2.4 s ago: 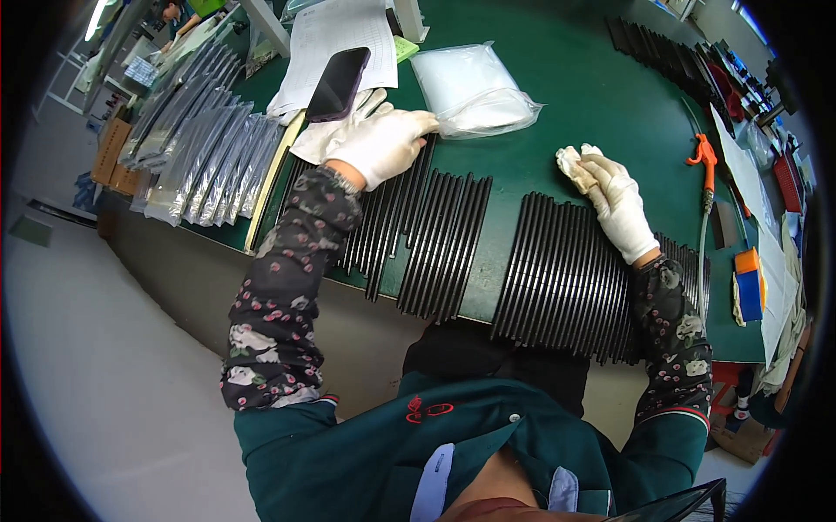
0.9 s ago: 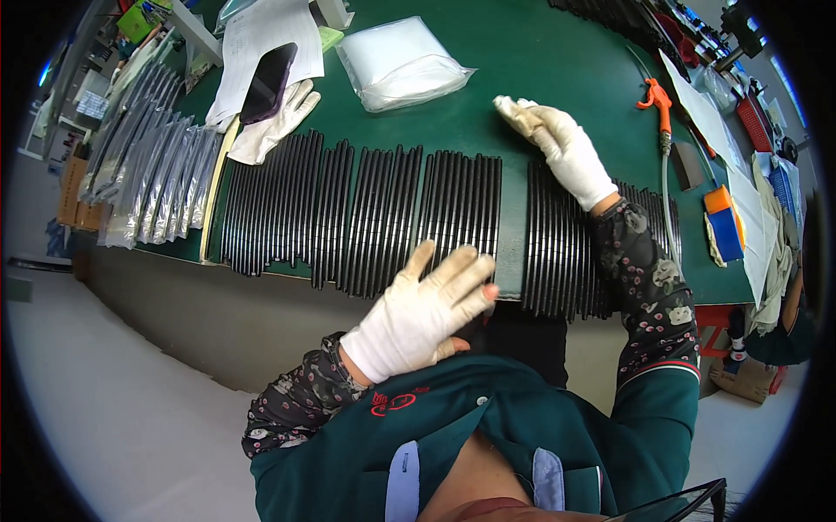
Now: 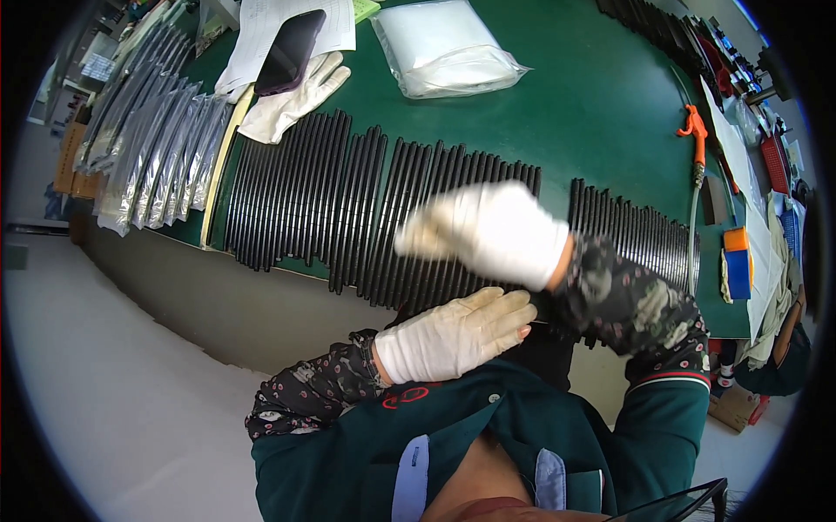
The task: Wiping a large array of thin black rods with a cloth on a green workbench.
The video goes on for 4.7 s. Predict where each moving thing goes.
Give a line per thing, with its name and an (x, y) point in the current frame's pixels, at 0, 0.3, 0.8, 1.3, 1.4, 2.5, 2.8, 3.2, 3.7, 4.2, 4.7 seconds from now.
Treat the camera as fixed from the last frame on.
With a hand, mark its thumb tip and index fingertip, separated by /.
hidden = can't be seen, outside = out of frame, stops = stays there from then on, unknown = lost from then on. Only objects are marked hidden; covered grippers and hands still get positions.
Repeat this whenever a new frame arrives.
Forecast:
stained cream glove rag: (421, 235) (412, 275) (501, 131) (673, 189) (675, 196) (523, 187) (663, 174) (530, 308) (491, 373) (540, 301) (454, 240)
row of thin black rods: (438, 215) (441, 214) (464, 223) (489, 234) (494, 233) (481, 239) (503, 231) (490, 255) (492, 252) (475, 241) (448, 253)
left hand: (499, 345)/(521, 326) (498, 346)/(517, 329) (495, 350)/(524, 325) (555, 359)/(603, 322) (536, 358)/(585, 315) (538, 367)/(569, 351) (533, 290)/(591, 265) (565, 225)/(603, 205) (571, 223)/(607, 203) (536, 196)/(597, 164) (497, 202)/(544, 175)
right hand: (429, 247)/(438, 236) (415, 285)/(429, 268) (511, 132)/(516, 123) (690, 172)/(678, 165) (688, 179)/(678, 172) (527, 196)/(531, 187) (665, 166)/(664, 158) (532, 336)/(532, 324) (505, 378)/(499, 366) (544, 313)/(539, 292) (468, 258)/(473, 247)

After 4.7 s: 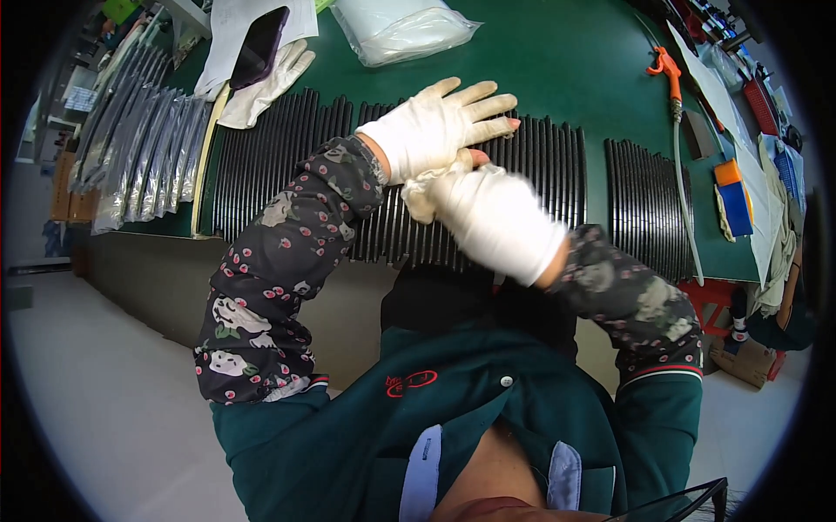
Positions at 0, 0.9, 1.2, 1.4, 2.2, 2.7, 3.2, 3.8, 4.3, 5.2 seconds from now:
stained cream glove rag: (423, 196) (369, 263) (345, 209) (318, 291) (404, 228) (696, 186) (674, 191) (562, 217) (588, 334) (725, 252)
row of thin black rods: (425, 215) (412, 189) (419, 173) (403, 193) (432, 180) (514, 217) (533, 220) (501, 215) (524, 214) (558, 205)
left hand: (466, 159)/(508, 124) (422, 147)/(451, 105) (428, 148)/(462, 108) (425, 149)/(453, 108) (408, 149)/(448, 109) (600, 200)/(644, 173) (583, 192)/(624, 165) (574, 167)/(612, 145) (578, 168)/(618, 145) (669, 215)/(682, 211)
right hand: (439, 211)/(444, 200) (379, 285)/(377, 276) (357, 217)/(356, 206) (340, 303)/(334, 292) (416, 244)/(402, 237) (720, 175)/(709, 149) (685, 191)/(682, 163) (576, 232)/(566, 217) (601, 332)/(591, 323) (737, 253)/(738, 231)

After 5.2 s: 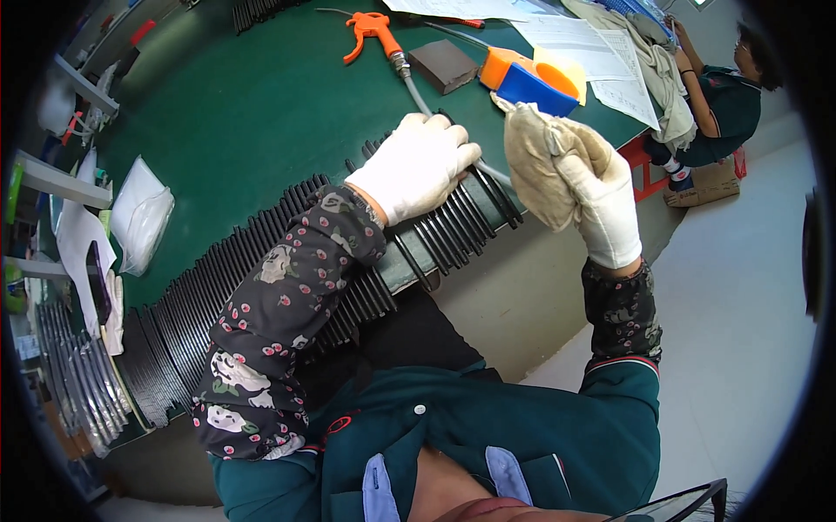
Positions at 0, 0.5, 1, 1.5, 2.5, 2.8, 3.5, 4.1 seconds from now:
stained cream glove rag: (538, 163) (554, 165) (565, 169) (531, 175) (418, 299) (454, 358) (449, 373) (387, 204)
row of thin black rods: (320, 268) (335, 250) (330, 260) (306, 269) (317, 287) (322, 283) (320, 284) (313, 282)
left hand: (455, 173)/(471, 155) (480, 183)/(487, 178) (492, 179)/(504, 172) (432, 207)/(443, 199) (411, 164)/(436, 128) (414, 164)/(439, 126) (418, 161)/(438, 120) (384, 202)/(407, 157)
right hand: (553, 152)/(544, 123) (563, 151)/(560, 130) (576, 153)/(570, 134) (543, 162)/(533, 139) (439, 298)/(412, 297) (462, 353)/(448, 361) (444, 393)/(437, 373) (411, 217)/(372, 202)

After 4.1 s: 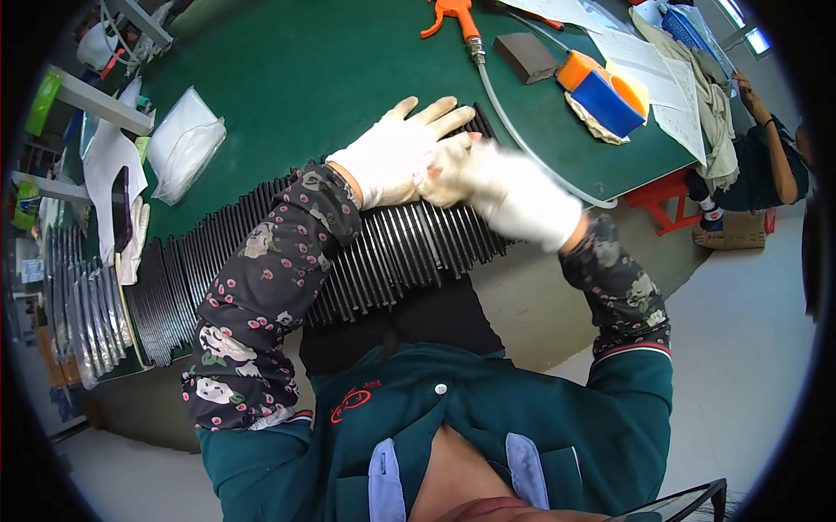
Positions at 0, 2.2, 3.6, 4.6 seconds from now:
stained cream glove rag: (447, 176) (353, 215) (331, 85) (331, 85)
folded cream cloth: (594, 124) (594, 124) (425, 227) (247, 318)
row of thin black rods: (353, 241) (338, 250) (342, 239) (231, 269)
left hand: (441, 174)/(472, 135) (349, 193)/(370, 148) (346, 183)/(365, 136) (200, 397)/(154, 349)
right hand: (473, 192)/(439, 169) (369, 233)/(351, 212) (435, 314)/(408, 227) (309, 348)/(251, 335)

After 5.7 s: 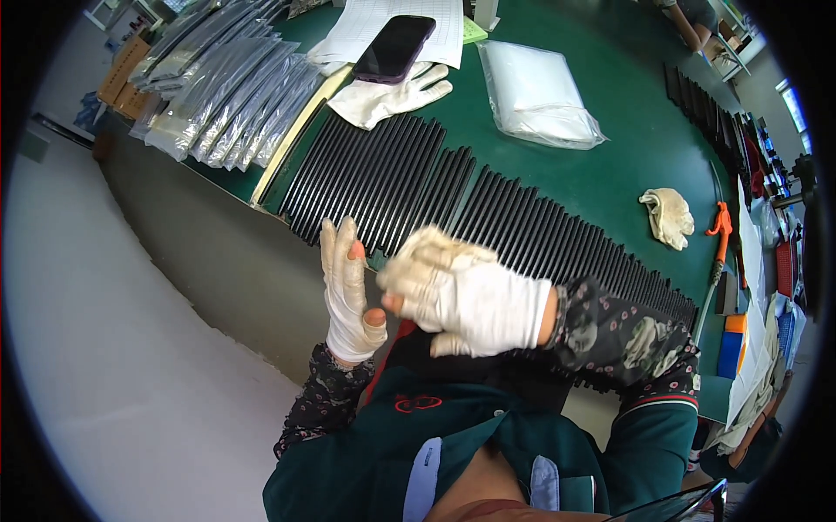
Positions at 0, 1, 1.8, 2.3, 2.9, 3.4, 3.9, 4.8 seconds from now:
folded cream cloth: (438, 261) (406, 187) (472, 289) (568, 232) (600, 270) (638, 298) (603, 360) (567, 333)
row of thin black rods: (496, 235) (482, 227) (479, 232) (491, 248) (507, 259) (524, 272) (533, 270) (531, 257)
left hand: (379, 318)/(353, 236) (348, 316)/(298, 234) (343, 312)/(298, 227) (378, 319)/(337, 227) (407, 334)/(372, 233) unknown
right hand: (433, 279)/(417, 225) (386, 240)/(377, 174) (471, 337)/(436, 296) (518, 272)/(519, 208) (543, 310)/(532, 252) (577, 332)/(576, 286) (557, 393)/(549, 348) (507, 352)/(497, 315)

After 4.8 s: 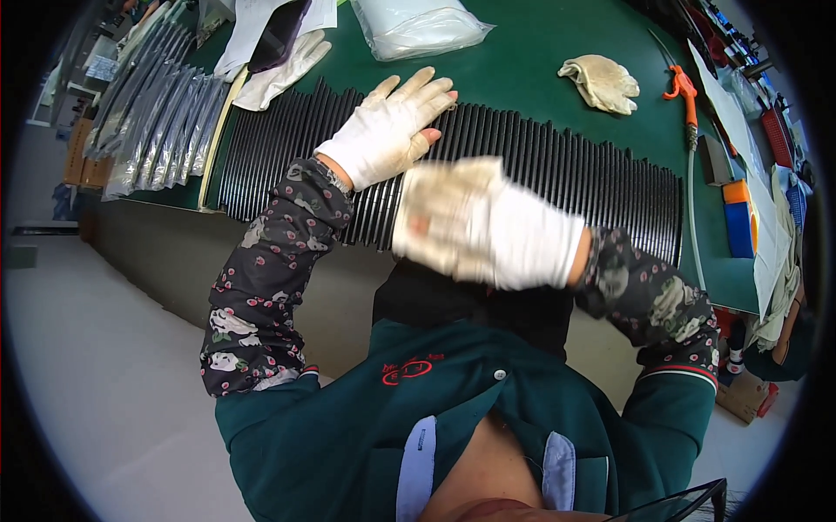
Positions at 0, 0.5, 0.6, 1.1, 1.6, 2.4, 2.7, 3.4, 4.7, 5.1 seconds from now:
folded cream cloth: (447, 215) (457, 259) (465, 262) (533, 241) (561, 214) (525, 189) (568, 220) (581, 208) (699, 233) (688, 254)
row of thin black rods: (451, 170) (459, 181) (461, 181) (474, 188) (490, 192) (477, 191) (502, 190) (513, 195) (537, 216) (552, 218)
left hand: (427, 130)/(452, 95) (427, 133)/(450, 92) (446, 141)/(480, 96) (476, 171)/(521, 139) (470, 171)/(516, 136) (490, 182)/(518, 97) (490, 180)/(518, 110) (493, 191)/(524, 119) (591, 212)/(638, 200) (617, 221)/(656, 204)
right hand: (452, 272)/(413, 232) (477, 295)/(464, 286) (496, 274)/(495, 262) (560, 228)/(554, 206) (558, 251)/(556, 186) (529, 227)/(526, 161) (567, 250)/(566, 187) (574, 244)/(584, 174) (719, 242)/(701, 220) (701, 264)/(685, 246)

